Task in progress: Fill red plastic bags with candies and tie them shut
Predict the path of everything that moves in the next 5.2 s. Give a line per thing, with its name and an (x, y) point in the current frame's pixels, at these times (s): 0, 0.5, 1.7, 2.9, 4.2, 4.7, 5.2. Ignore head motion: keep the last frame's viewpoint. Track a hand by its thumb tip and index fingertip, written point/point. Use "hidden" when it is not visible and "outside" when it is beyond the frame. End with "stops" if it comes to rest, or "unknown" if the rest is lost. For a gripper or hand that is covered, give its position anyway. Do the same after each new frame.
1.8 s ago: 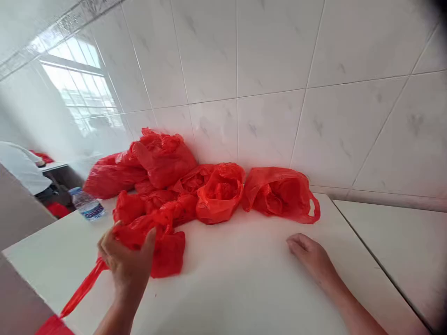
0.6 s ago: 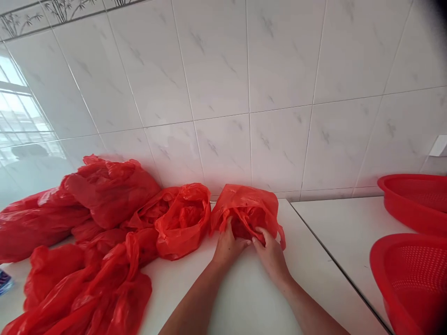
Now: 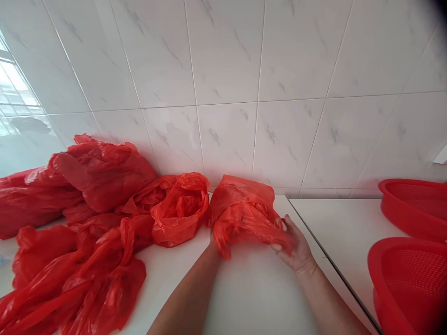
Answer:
red plastic bag: (250, 226) (215, 299) (257, 306) (245, 309) (247, 310) (250, 313) (248, 314)
right hand: (284, 216)/(282, 231) (268, 285)/(260, 254) (302, 279)/(316, 260) (265, 322)/(243, 294) (274, 317)/(258, 303) (279, 270)/(274, 265) (295, 262)/(286, 263)

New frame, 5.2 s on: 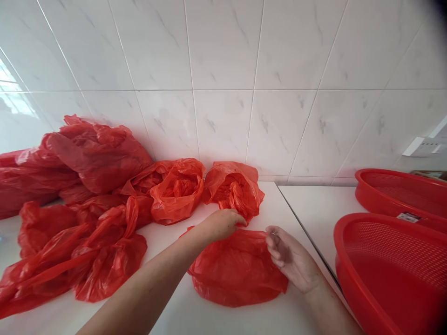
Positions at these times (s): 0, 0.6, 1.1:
red plastic bag: (236, 268) (235, 257) (241, 259)
left hand: (235, 226)/(246, 229) (239, 212)/(237, 200) (229, 224)/(234, 226)

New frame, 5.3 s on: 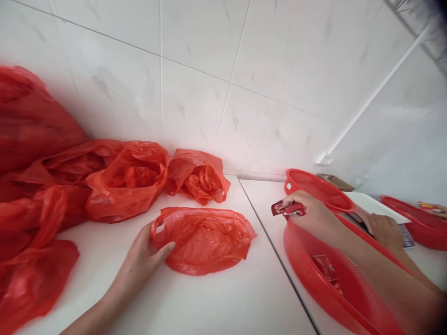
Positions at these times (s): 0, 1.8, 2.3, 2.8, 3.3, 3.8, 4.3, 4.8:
red plastic bag: (203, 240) (198, 233) (198, 233) (202, 233) (199, 236) (200, 236) (208, 230) (211, 225)
handful of dark red candy packets: (288, 207) (197, 238) (197, 238) (197, 238) (197, 238) (197, 238) (195, 242) (200, 227)
bright red candy packets: hidden hidden hidden (290, 221) (191, 234) (191, 234) (198, 235) (200, 233)
left hand: (172, 238)/(161, 218) (174, 239)/(164, 222) (174, 238)/(163, 222) (172, 242)/(164, 221) (172, 244)/(166, 222) (161, 235)/(156, 220) (167, 213)/(162, 201) (172, 200)/(166, 185)

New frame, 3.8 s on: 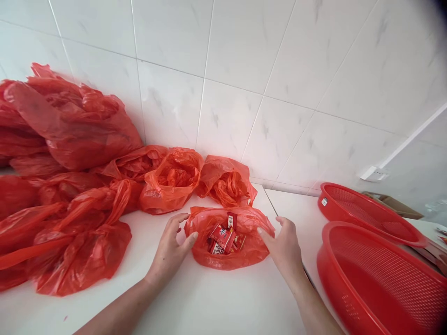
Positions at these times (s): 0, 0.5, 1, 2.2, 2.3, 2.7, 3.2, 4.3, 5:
red plastic bag: (228, 238) (237, 233) (242, 229) (260, 231) (259, 236) (257, 240) (254, 234) (244, 230) (244, 232)
handful of dark red candy packets: (222, 244) (223, 243) (229, 230) (243, 223) hidden hidden hidden hidden hidden
bright red candy packets: (223, 235) (230, 236) (233, 234) hidden hidden hidden hidden hidden hidden
left hand: (195, 230)/(191, 216) (204, 211)/(199, 200) (211, 200)/(206, 185) (240, 201)/(253, 188) (245, 207)/(260, 197) (247, 221)/(256, 212) (231, 206)/(236, 211) (211, 245)/(210, 251) (232, 259)/(225, 208)
right hand: (261, 227)/(277, 217) (279, 221)/(282, 230) (287, 212)/(281, 212) (282, 189)/(266, 183) (254, 214)/(246, 192) (249, 199)/(257, 220) (262, 202)/(248, 220) (262, 207)/(255, 203) (254, 237)/(242, 216)

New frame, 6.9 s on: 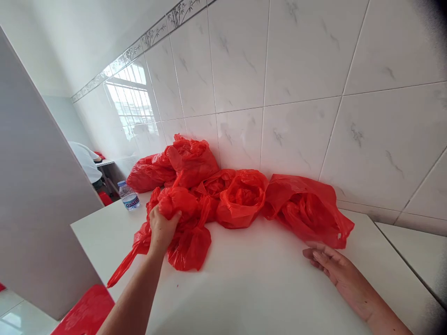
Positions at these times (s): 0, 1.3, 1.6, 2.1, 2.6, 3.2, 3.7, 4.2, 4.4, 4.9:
red plastic bag: hidden hidden (299, 203) (308, 249) (297, 245) (295, 243) (336, 276) (319, 292) (309, 286) (306, 301)
small crumpled red plastic bag: hidden hidden hidden (274, 228) (256, 231) (260, 234) (269, 228) (274, 230) stops
left hand: (182, 215)/(172, 210) (305, 236)/(318, 210) (305, 222)/(302, 214) (290, 253)/(291, 259) (263, 251)/(282, 248) (268, 254)/(274, 263) (279, 261)/(278, 238) (292, 273)/(289, 273) (283, 260)/(284, 265) (294, 276)/(306, 296)
right hand: (315, 250)/(306, 244) (308, 250)/(304, 247) (327, 241)/(336, 234) (332, 242)/(327, 240) (350, 259)/(348, 276) (314, 269)/(311, 264) (381, 284)/(353, 263) (380, 285)/(363, 287) (416, 290)/(403, 296) (327, 287)/(338, 260)

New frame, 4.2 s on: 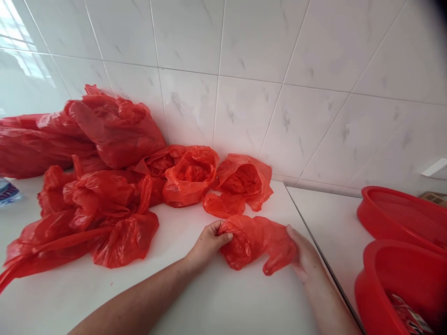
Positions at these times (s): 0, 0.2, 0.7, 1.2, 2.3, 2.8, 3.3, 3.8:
red plastic bag: (254, 242) (247, 240) (245, 252) (258, 231) (251, 268) (245, 247) (244, 254) (243, 255)
left hand: (236, 235)/(233, 235) (230, 227)/(230, 230) (238, 237)/(245, 249) (224, 222)/(228, 236) (232, 224)/(229, 225) (211, 215)/(210, 208) (230, 247)/(242, 240) (225, 232)/(232, 223)
right hand: (287, 226)/(278, 230) (302, 223)/(295, 229) (259, 237)/(266, 217) (285, 231)/(293, 222) (295, 245)/(290, 239) (274, 269)/(258, 240) (277, 275)/(256, 269) (267, 245)/(260, 239)

